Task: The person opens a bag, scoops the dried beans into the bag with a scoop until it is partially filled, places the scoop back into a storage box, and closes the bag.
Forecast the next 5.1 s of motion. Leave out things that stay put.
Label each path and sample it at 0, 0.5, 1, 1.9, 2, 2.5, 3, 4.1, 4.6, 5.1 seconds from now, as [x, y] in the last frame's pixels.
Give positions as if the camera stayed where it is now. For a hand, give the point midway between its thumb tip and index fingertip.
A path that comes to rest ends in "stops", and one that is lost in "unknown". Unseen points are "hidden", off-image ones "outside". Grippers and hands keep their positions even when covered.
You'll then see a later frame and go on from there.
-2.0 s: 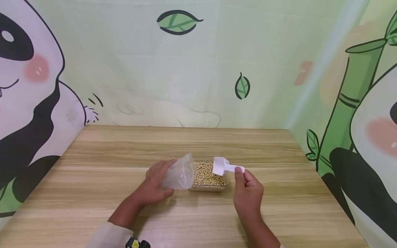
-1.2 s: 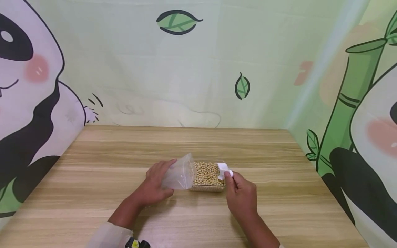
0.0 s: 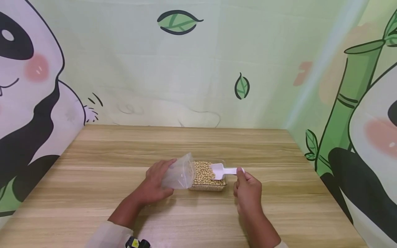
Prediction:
white plastic scoop: [223, 171] [223, 171] [222, 171] [220, 168] [220, 167] [218, 166] [211, 167] [203, 171] [202, 172] [214, 164]
right hand: [231, 169] [236, 171] [236, 170] [236, 168] [236, 168] [236, 166] [231, 167] [224, 175] [220, 176] [235, 172]

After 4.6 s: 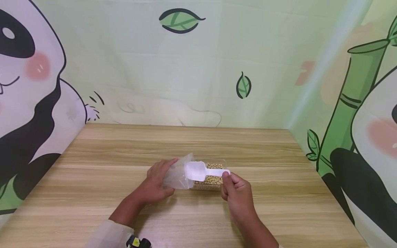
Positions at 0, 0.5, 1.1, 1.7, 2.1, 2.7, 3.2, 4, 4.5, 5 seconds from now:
white plastic scoop: [203, 172] [215, 164] [222, 165] [224, 168] [222, 171] [223, 171] [223, 171] [222, 171] stops
right hand: [221, 176] [237, 171] [232, 170] [222, 168] [221, 170] [229, 168] [235, 171] stops

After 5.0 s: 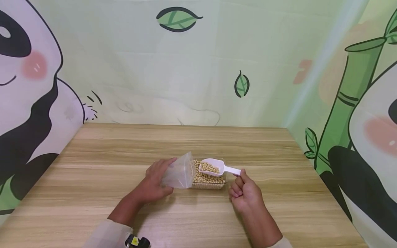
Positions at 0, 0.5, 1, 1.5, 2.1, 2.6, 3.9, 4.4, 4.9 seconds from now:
white plastic scoop: [218, 167] [216, 166] [209, 166] [204, 169] [203, 169] [217, 164] [221, 170] stops
right hand: [235, 168] [234, 166] [231, 166] [227, 172] [223, 173] [238, 168] [228, 169] [230, 167] [231, 167]

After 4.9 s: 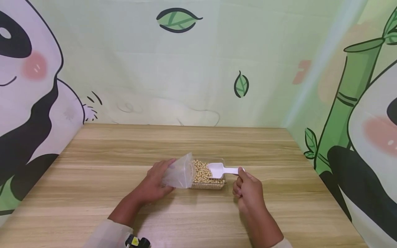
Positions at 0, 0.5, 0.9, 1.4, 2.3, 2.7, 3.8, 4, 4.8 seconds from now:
white plastic scoop: [221, 170] [220, 171] [219, 171] [217, 170] [213, 167] [206, 168] [203, 169] [208, 168] [224, 167]
right hand: [231, 167] [232, 168] [231, 168] [232, 168] [231, 165] [226, 167] [225, 173] [231, 171] [231, 168]

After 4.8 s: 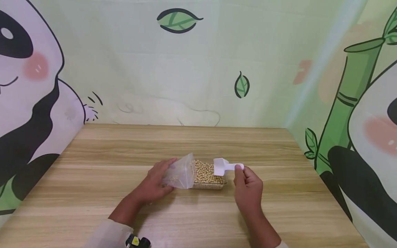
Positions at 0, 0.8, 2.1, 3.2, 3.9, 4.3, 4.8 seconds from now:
white plastic scoop: [225, 167] [222, 170] [221, 173] [219, 168] [210, 167] [201, 171] [199, 172]
right hand: [231, 168] [222, 169] [235, 169] [236, 167] [229, 166] [223, 174] [220, 176]

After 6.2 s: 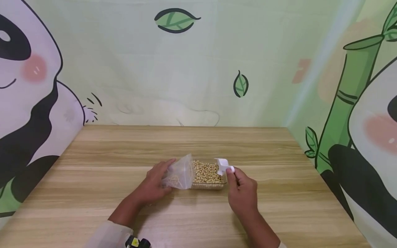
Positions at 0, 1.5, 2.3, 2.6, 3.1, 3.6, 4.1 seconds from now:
white plastic scoop: [224, 167] [221, 171] [218, 173] [216, 172] [216, 169] [214, 167] [208, 169]
right hand: [222, 167] [231, 170] [229, 170] [230, 170] [232, 169] [231, 166] [226, 167]

